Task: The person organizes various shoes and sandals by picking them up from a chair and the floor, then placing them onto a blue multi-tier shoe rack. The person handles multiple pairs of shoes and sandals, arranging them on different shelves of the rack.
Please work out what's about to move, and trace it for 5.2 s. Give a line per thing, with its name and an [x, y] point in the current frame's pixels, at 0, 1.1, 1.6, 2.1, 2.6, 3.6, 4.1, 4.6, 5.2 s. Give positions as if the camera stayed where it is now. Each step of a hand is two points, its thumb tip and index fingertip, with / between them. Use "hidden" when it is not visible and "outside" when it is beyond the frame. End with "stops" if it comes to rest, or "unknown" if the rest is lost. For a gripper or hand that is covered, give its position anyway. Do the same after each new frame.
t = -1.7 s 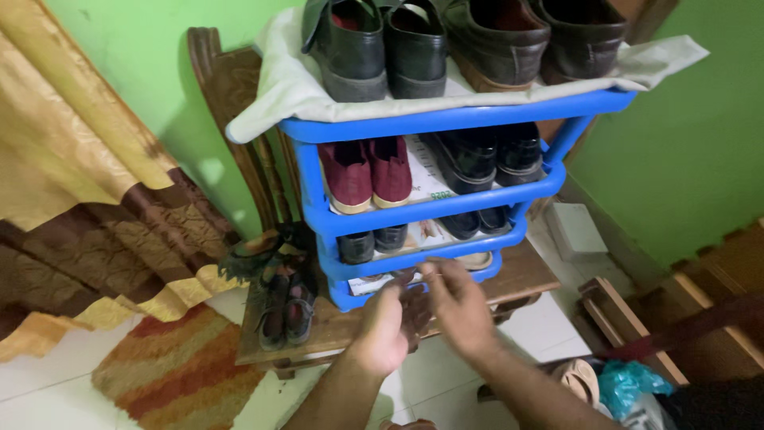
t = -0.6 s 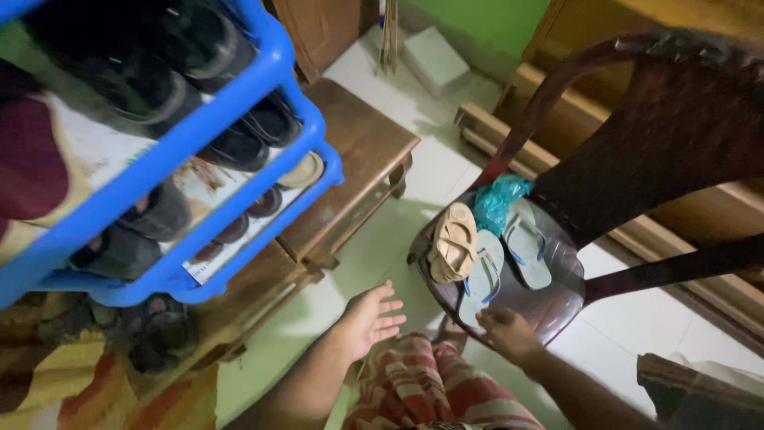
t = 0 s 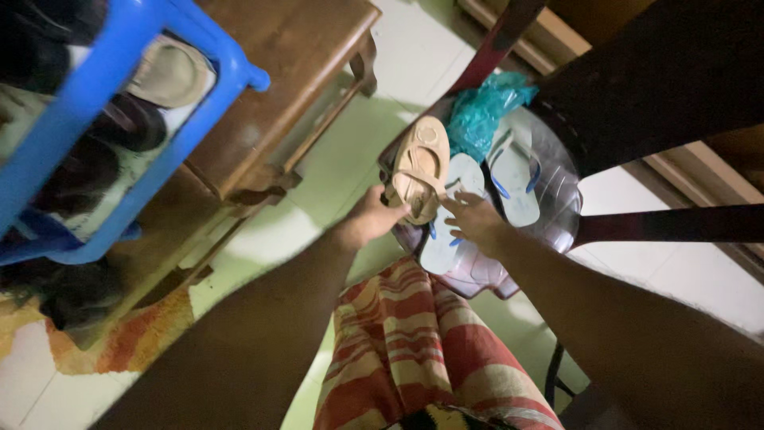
pair of beige strappy sandals: [419, 170] [325, 214] outside outside outside outside outside outside outside
left hand: [408, 208]/[382, 190] [338, 260]/[346, 236] outside/[54, 334] outside outside outside outside outside outside
right hand: [449, 204]/[445, 197] [349, 234]/[372, 210] [70, 328]/[98, 295] outside outside outside outside outside outside

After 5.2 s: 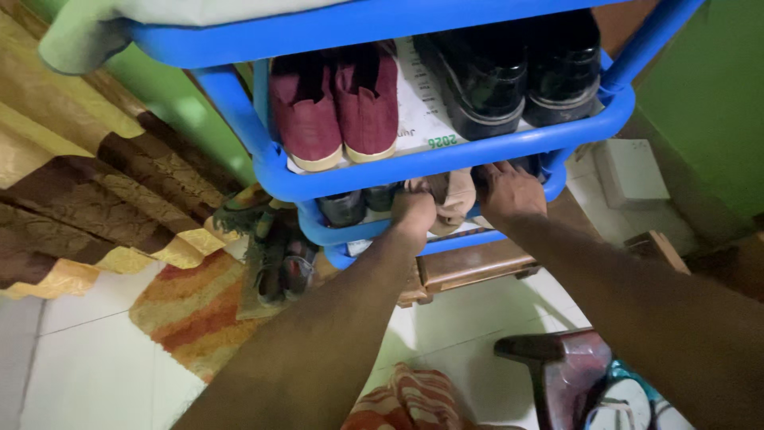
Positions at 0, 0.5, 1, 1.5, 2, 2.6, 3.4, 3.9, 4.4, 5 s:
pair of beige strappy sandals: [445, 198] [445, 205] [437, 206] [426, 206] [429, 199] [432, 189] [423, 182] [428, 179] [432, 185] [430, 190]
left hand: [422, 185]/[414, 192] [424, 187]/[423, 195] [419, 203]/[410, 208] [388, 212]/[385, 190] [420, 225]/[407, 176] [459, 200]/[400, 172] [445, 196]/[401, 164] [446, 186]/[422, 174] [453, 203]/[409, 166] [442, 218]/[399, 176]
right hand: [480, 184]/[479, 167] [467, 188]/[480, 196] [447, 201]/[449, 210] [433, 220]/[454, 188] [418, 183]/[434, 178] [443, 173]/[459, 158] [478, 189]/[480, 182] [459, 193]/[466, 186] [449, 183]/[462, 179] [469, 227]/[474, 205]

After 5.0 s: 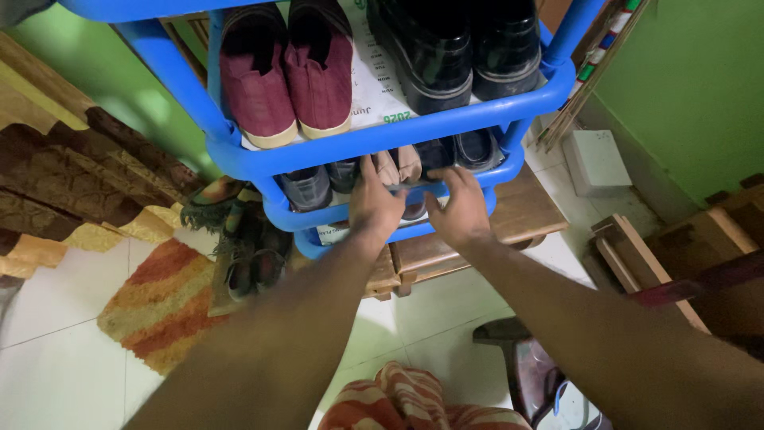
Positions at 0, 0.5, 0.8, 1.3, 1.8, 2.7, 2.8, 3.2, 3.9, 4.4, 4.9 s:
pair of beige strappy sandals: [396, 166] [409, 167] [410, 169] [433, 187] stops
grey flip-flop with blue straps: [573, 406] [573, 406] [573, 406] [573, 406] [573, 406] [654, 403] [643, 401] [625, 400] [664, 407] outside hidden
grey flip-flop with blue straps: [637, 401] [637, 401] [637, 401] [637, 401] [637, 401] [626, 406] [625, 403] [618, 397] outside [647, 361] [588, 296]
left hand: [406, 189]/[365, 149] [403, 181]/[393, 149] [401, 187]/[392, 152] [424, 274]/[403, 246] [508, 398]/[493, 361] [559, 413]/[547, 377] [554, 409]/[541, 378] [554, 417]/[540, 410] [546, 392]/[537, 387] [588, 385]/[574, 382] [632, 387]/[571, 338]
right hand: [430, 195]/[434, 174] [418, 198]/[421, 177] [421, 206]/[426, 184] [461, 278]/[461, 257] [541, 415]/[532, 403] outside outside [590, 422]/outside outside [619, 426]/[624, 412] [584, 410]/[644, 362]

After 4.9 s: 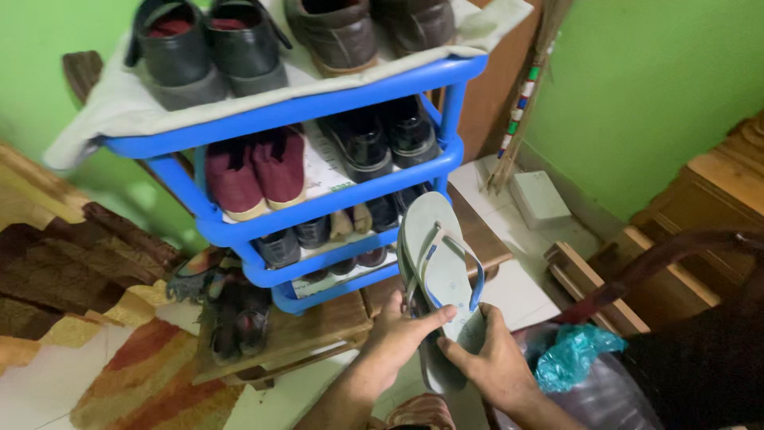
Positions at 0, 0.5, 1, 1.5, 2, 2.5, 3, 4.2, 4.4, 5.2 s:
grey flip-flop with blue straps: [430, 322] [431, 346] [420, 356] [459, 270] [429, 297] [388, 281] [360, 253] [407, 313] [405, 320] [394, 262]
grey flip-flop with blue straps: [439, 269] [413, 272] [400, 287] [365, 292] [406, 305] [368, 277] [342, 257] [403, 352] [405, 358] [388, 297]
left hand: [450, 309]/[428, 296] [420, 303]/[406, 284] [413, 293]/[386, 274] [366, 277]/[385, 277] [415, 271]/[429, 277] [369, 256]/[388, 260] [324, 190]/[348, 210] [320, 286]/[330, 290] [332, 297]/[330, 294] [318, 218]/[328, 236]
right hand: [440, 342]/[484, 308] [452, 304]/[455, 289] [431, 309]/[433, 300] [475, 276]/[461, 276] [432, 266]/[440, 251] [376, 320]/[394, 261] [376, 320]/[395, 241] [440, 341]/[453, 327] [448, 338]/[460, 328] [426, 332]/[445, 284]

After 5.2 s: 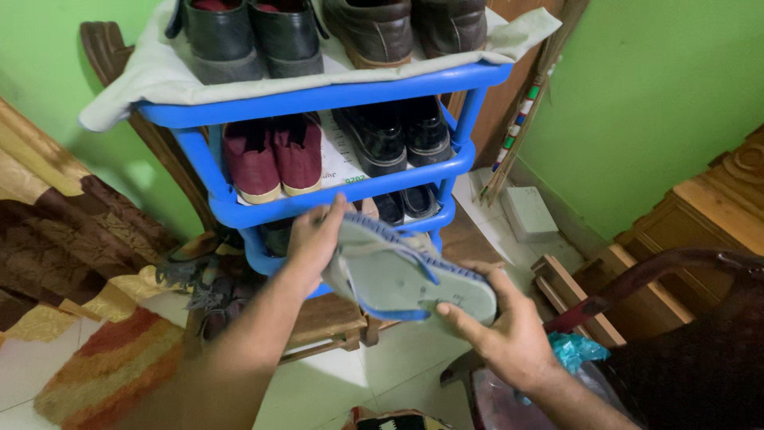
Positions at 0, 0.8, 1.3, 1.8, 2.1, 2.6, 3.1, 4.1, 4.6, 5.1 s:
grey flip-flop with blue straps: [414, 245] [386, 122] [351, 106] [352, 107] [355, 102] [340, 98] [347, 96] [337, 108] [334, 112] [316, 121]
grey flip-flop with blue straps: [406, 277] [364, 131] [338, 110] [342, 110] [344, 105] [329, 100] [338, 100] [329, 111] [321, 113] [305, 123]
pair of maroon slip-on shoes: [273, 156] [278, 124] [280, 119] [289, 135] [289, 129] [283, 121] [287, 114] [280, 124] [264, 124] [256, 132]
left hand: [339, 201]/[345, 219] [321, 142]/[310, 110] [326, 138]/[314, 116] [329, 127]/[307, 97] [321, 115]/[306, 103] [322, 103]/[312, 106] [335, 122]/[303, 106] [322, 135]/[323, 87] [332, 154]/[324, 115] [313, 291]/[310, 259]
right hand: [440, 311]/[458, 270] [377, 159]/[411, 123] [343, 135]/[367, 98] [340, 138]/[373, 140] [343, 127]/[370, 126] [335, 132]/[370, 93] [333, 119]/[374, 84] [325, 135]/[352, 115] [335, 158]/[354, 125] [359, 266]/[367, 230]

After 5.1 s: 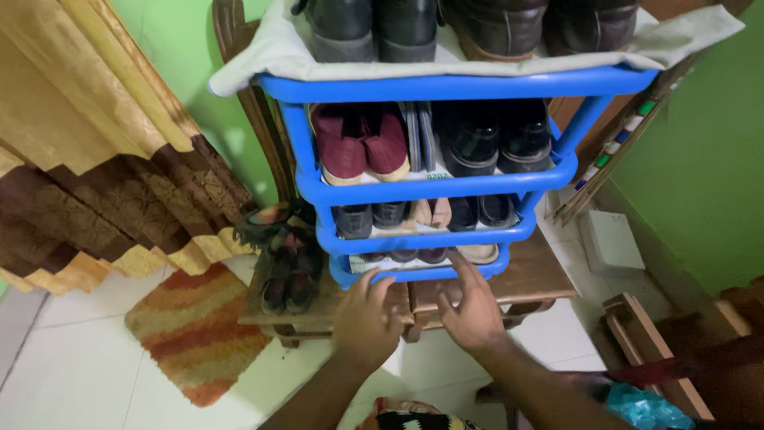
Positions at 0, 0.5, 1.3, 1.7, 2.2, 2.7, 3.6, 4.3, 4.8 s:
pair of small dark strap shoes: [288, 282] [288, 282] [288, 282] [288, 282] [200, 250] [166, 250] [59, 310] outside [340, 382]
left hand: [392, 311]/[391, 276] [379, 380]/[369, 354] [277, 346]/[265, 331] [245, 323]/[239, 305] [249, 306]/[251, 308] [234, 296]/[235, 293] [248, 331]/[238, 290] [400, 336]/[387, 318] [393, 368]/[386, 353]
right hand: [441, 290]/[453, 251] [446, 332]/[450, 300] [309, 334]/[317, 316] [265, 314]/[274, 299] [263, 304]/[270, 294] [247, 287]/[244, 274] [247, 311]/[262, 304] [380, 308]/[368, 274] [388, 347]/[385, 339]

